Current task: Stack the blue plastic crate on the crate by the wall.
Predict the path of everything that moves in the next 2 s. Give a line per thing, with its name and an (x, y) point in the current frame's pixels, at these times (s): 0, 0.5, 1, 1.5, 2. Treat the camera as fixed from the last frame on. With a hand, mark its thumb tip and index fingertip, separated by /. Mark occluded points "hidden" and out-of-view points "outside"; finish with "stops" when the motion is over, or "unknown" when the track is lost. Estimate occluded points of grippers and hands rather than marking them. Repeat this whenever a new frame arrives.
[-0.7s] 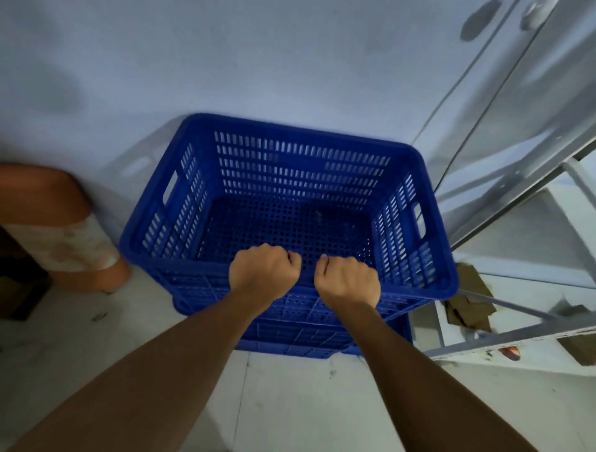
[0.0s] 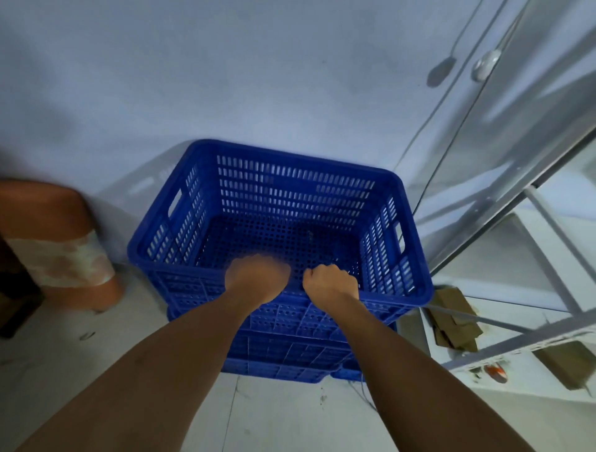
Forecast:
right hand: (310, 267)/(318, 292) (308, 260)/(313, 291) (307, 269)/(312, 294) (301, 263)/(304, 291) (301, 267)/(304, 290)

